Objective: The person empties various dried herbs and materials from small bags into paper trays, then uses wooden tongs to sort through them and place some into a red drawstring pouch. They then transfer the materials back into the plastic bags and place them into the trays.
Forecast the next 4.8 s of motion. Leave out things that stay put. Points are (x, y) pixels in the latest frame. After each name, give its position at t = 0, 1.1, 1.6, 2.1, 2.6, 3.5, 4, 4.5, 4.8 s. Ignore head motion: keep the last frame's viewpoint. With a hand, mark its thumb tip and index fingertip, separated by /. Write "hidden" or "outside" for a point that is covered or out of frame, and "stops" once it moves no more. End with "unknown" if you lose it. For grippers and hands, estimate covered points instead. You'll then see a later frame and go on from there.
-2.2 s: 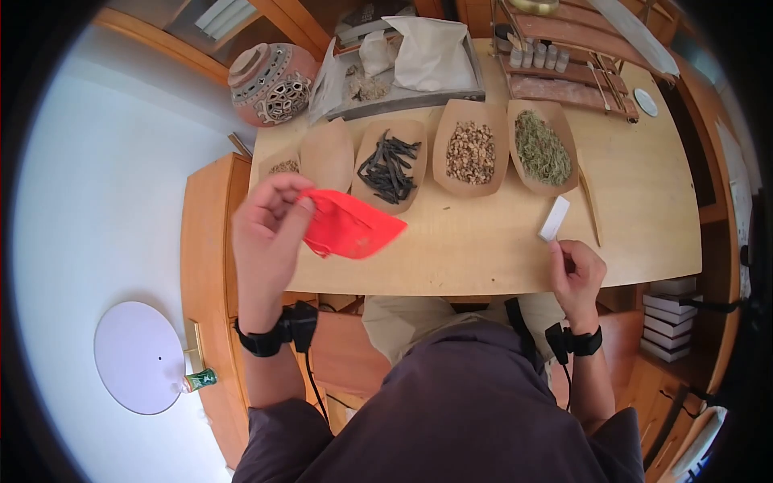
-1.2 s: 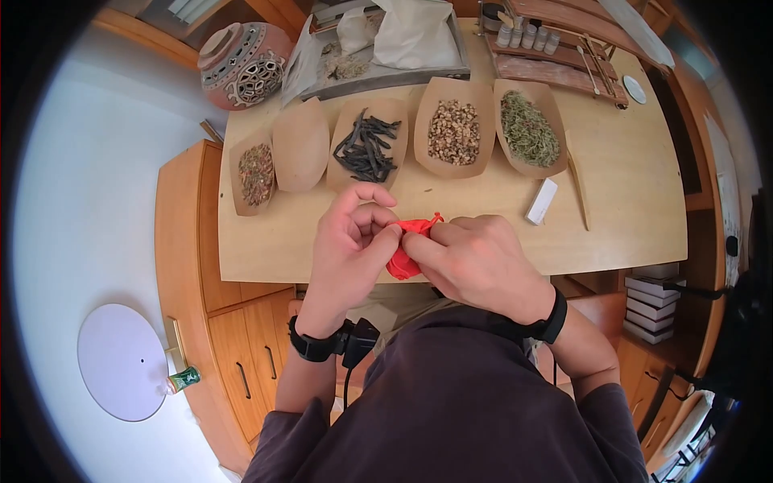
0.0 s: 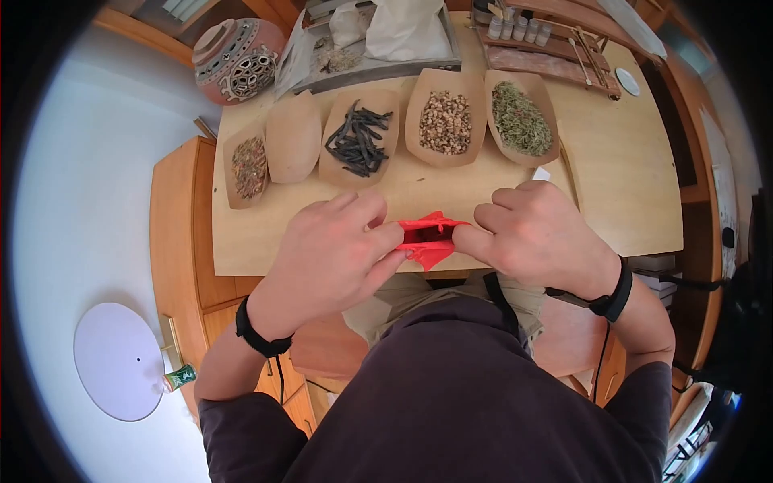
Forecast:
red drawstring pouch: (428, 239) (431, 230) (401, 177) (393, 188) (374, 167) (276, 139) (263, 143) (252, 140) (241, 132)
left hand: (390, 256)/(383, 243) (425, 267)/(421, 243) (406, 219)/(397, 198) (378, 228)/(367, 179) (298, 191)/(303, 181) (287, 194)/(281, 183) stops
right hand: (488, 245)/(487, 234) (476, 238)/(480, 231) (489, 175)/(493, 138) (435, 176)/(429, 141) (398, 167)/(405, 145) (263, 131)/(275, 103) (232, 114)/(250, 107) (227, 122)/(237, 112) (215, 111)/(227, 102)

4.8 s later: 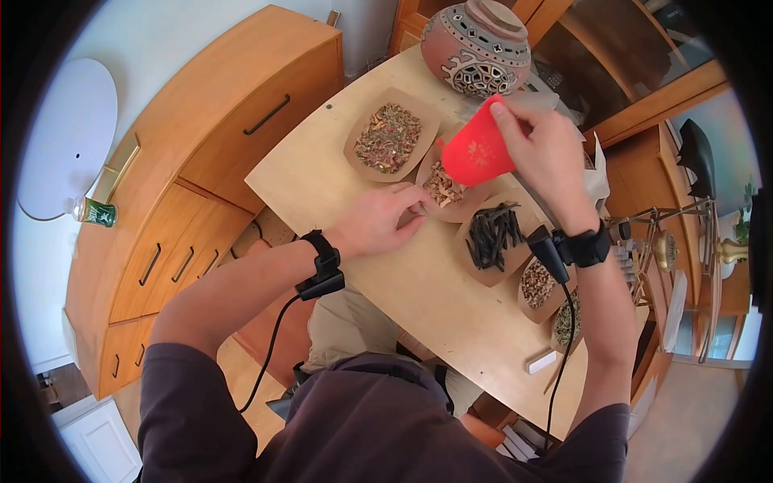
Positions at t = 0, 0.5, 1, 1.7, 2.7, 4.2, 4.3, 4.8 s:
red drawstring pouch: (478, 147) (493, 141) (503, 139) (599, 240) (506, 159) (494, 166) (496, 170) (498, 182)
right hand: (496, 110)/(496, 108) (519, 102)/(519, 100) (529, 109)/(528, 104) (616, 233)/(612, 225) (524, 145)/(530, 121) (510, 144)/(511, 125) (505, 147)/(510, 125) (513, 183)/(522, 155)

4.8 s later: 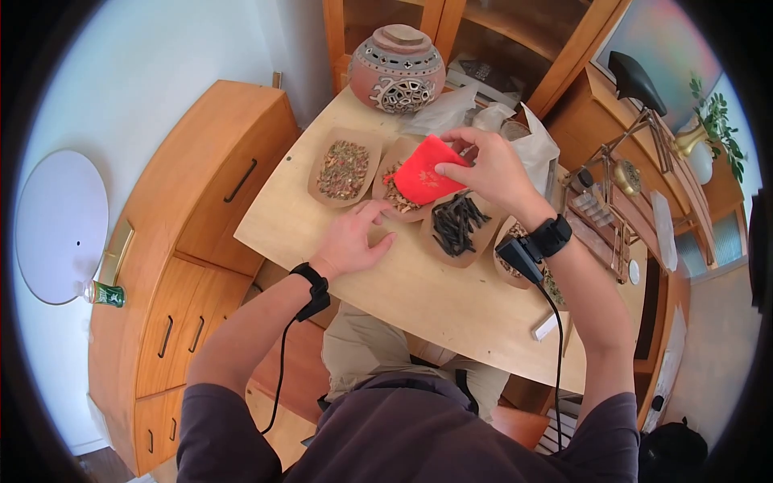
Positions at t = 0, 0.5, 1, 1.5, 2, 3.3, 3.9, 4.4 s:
red drawstring pouch: (430, 171) (422, 171) (418, 156) (417, 149) (425, 151) (670, 232) stops
left hand: (391, 234)/(390, 207) (398, 202)/(397, 188) (417, 136)/(421, 123) (435, 133)/(431, 128) (448, 140)/(443, 124) (460, 284)/(460, 263) (626, 366)/(639, 356) (603, 395)/(625, 390)
right hand: (444, 168)/(445, 143) (464, 186)/(467, 173) (462, 172)/(464, 158) (460, 164)/(461, 148) (469, 163)/(474, 137) (681, 269)/(674, 258) (604, 342)/(595, 323) (640, 384)/(635, 346)

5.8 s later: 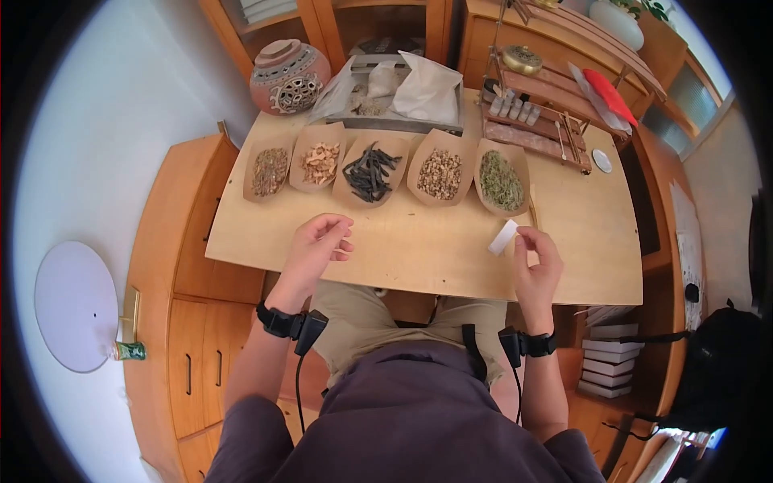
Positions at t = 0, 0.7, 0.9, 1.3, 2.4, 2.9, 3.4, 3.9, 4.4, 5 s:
left hand: (344, 222)/(351, 223) (367, 200)/(372, 199) (375, 197)/(380, 196) (363, 199)/(367, 190) (312, 196)/(309, 185) (285, 185)/(282, 182) (292, 190)/(289, 193) (334, 230)/(328, 245) stops
right hand: (519, 239)/(520, 230) (480, 225)/(484, 204) (481, 228)/(484, 209) (470, 225)/(468, 209) (461, 223)/(456, 209) (483, 233)/(479, 223) (496, 237)/(495, 224) (519, 247)/(517, 251) (490, 252)/(520, 236) (495, 252)/(521, 240)

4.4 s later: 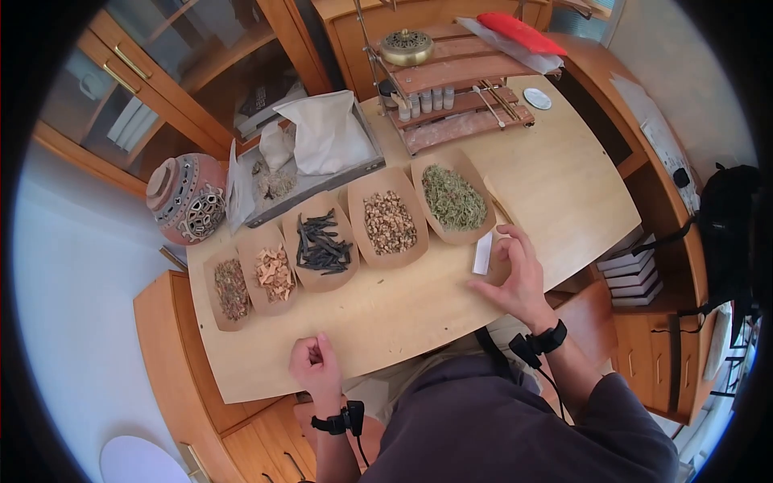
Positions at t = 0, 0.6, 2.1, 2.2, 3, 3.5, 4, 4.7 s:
small white rectangular block: (483, 252) (490, 265) (425, 132) stops
wooden tongs: (499, 205) (499, 205) (506, 215) (505, 212) (529, 194) (540, 199) (513, 203) (497, 186)
right hand: (476, 279)/(499, 249) (482, 283)/(503, 257) (515, 233)/(525, 226) (517, 229)/(525, 225) (537, 220)/(538, 224) (547, 220)/(547, 206) (523, 221)/(523, 200) (515, 190)/(510, 179)

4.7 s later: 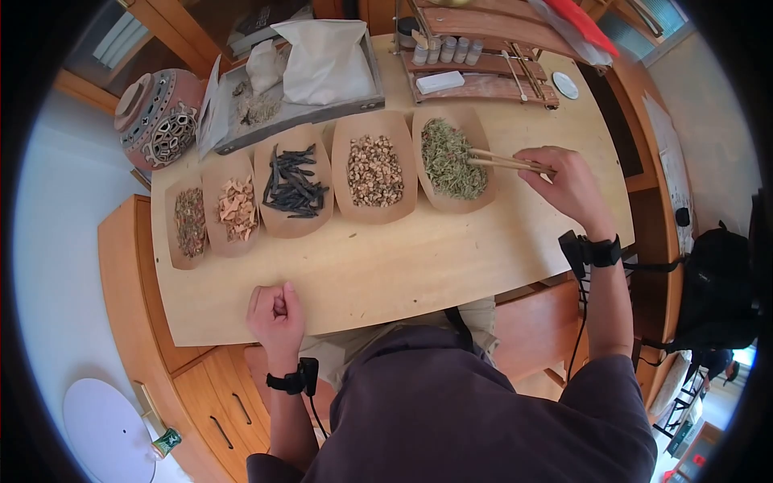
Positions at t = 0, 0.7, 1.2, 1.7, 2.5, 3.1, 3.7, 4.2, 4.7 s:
wooden tongs: (507, 162) (492, 184) (497, 151) (482, 158) (494, 148) (494, 191) (489, 146) (456, 144) (502, 163)
right hand: (526, 172)/(523, 158) (515, 194)/(508, 179) (518, 162)/(511, 152) (501, 170)/(496, 158) (516, 159)/(515, 153) (520, 205)/(513, 190) (508, 157)/(504, 149) (478, 156)/(475, 142) (519, 177)/(517, 171)

